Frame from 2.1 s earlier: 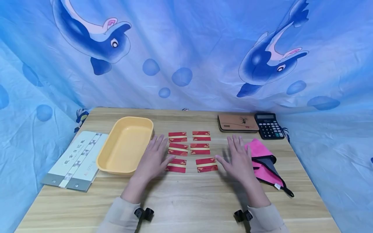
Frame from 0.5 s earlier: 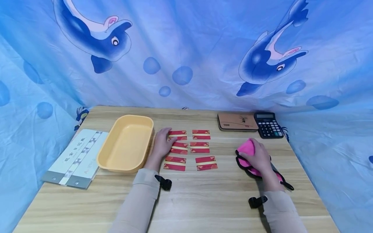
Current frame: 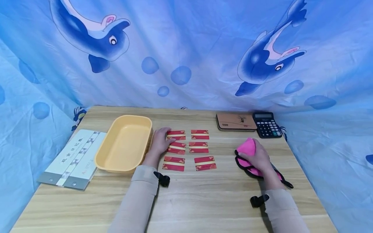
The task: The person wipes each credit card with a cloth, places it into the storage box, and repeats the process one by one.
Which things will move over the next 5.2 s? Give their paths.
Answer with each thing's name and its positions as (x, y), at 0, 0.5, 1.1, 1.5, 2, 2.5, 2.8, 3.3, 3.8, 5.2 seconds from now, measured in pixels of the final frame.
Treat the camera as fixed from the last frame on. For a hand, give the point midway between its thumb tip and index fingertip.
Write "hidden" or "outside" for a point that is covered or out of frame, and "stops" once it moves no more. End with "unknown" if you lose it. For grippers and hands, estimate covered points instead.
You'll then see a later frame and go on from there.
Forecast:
pink cloth with black trim: (254, 160) (253, 160) (253, 160) (251, 160) (241, 160) (233, 161) (224, 158) (213, 155) (210, 154) (209, 152)
red credit card: (176, 135) (177, 135) (175, 133) (180, 133) (184, 136) (188, 137) (196, 138) (199, 140) hidden (199, 143)
left hand: (169, 134) (171, 135) (169, 130) (173, 133) (176, 135) (179, 136) (185, 137) (194, 142) stops
right hand: (245, 145) (245, 146) (246, 144) (249, 142) (245, 142) (229, 145) (218, 143) (205, 139) (200, 139) (198, 141)

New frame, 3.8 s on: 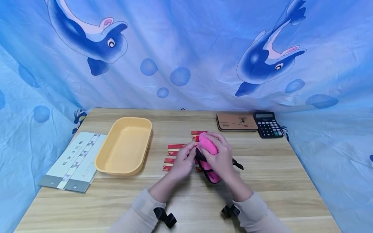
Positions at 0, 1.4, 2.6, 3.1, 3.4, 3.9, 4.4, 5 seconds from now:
pink cloth with black trim: (209, 156) (208, 154) (219, 155) (217, 155) (214, 155) (210, 152) (197, 152) (207, 151)
red credit card: hidden (198, 145) (186, 138) (185, 136) (188, 135) (192, 137) stops
left hand: (196, 145) (194, 144) (178, 141) (176, 140) (177, 139) (179, 138) (188, 138) (181, 136)
right hand: (199, 141) (198, 142) (211, 139) (209, 139) (205, 140) (201, 138) (188, 142) (201, 136)

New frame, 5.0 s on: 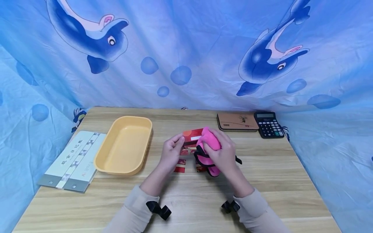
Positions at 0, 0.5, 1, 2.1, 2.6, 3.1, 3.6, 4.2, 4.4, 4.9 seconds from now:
pink cloth with black trim: (208, 151) (201, 154) (209, 154) (218, 153) (223, 153) (227, 153) stops
red credit card: (195, 137) (195, 137) (196, 138) (188, 135) (163, 123) (141, 119) (135, 123) (136, 128) (136, 131) (137, 134)
left hand: (182, 136) (190, 138) (186, 138) (173, 133) (149, 120) (127, 115) (120, 122) (120, 126) (122, 128) (126, 122)
right hand: (202, 136) (192, 141) (201, 137) (211, 135) (218, 134) (221, 135) stops

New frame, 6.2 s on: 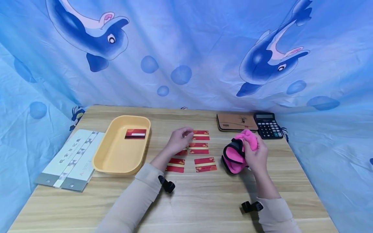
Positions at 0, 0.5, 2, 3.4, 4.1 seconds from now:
pink cloth with black trim: (238, 152) (239, 154) (236, 152) (211, 149) (216, 152)
right hand: (244, 137) (241, 137) (240, 136) (204, 135) (209, 137)

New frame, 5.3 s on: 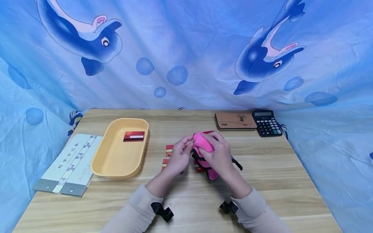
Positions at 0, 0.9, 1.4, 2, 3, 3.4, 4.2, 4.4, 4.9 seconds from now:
pink cloth with black trim: (205, 154) (219, 152) (216, 154) (210, 152) (207, 149) (206, 151) (207, 153) (215, 152) (223, 153)
red credit card: (206, 133) (191, 132) (188, 131) (195, 137) (195, 137) (194, 138) (194, 140) (196, 139) (183, 133)
left hand: (192, 141) (179, 134) (177, 133) (186, 138) (189, 138) (190, 139) (188, 141) (184, 140) (168, 133)
right hand: (197, 141) (215, 135) (211, 138) (203, 137) (199, 136) (198, 137) (199, 139) (209, 136) (218, 137)

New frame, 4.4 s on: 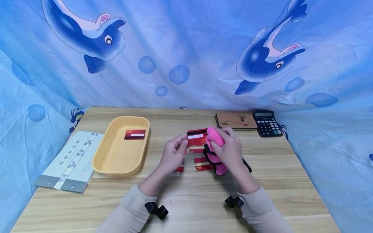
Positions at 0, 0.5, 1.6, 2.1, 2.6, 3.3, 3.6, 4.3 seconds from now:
pink cloth with black trim: (216, 151) (224, 152) (229, 153) (229, 153) (229, 153) stops
red credit card: (198, 137) (185, 131) (134, 120) (134, 129) (136, 135) stops
left hand: (186, 139) (169, 132) (117, 121) (118, 130) (118, 133) (145, 121) (163, 128) (174, 144)
right hand: (210, 135) (219, 136) (227, 135) (227, 136) (226, 136) (228, 136) stops

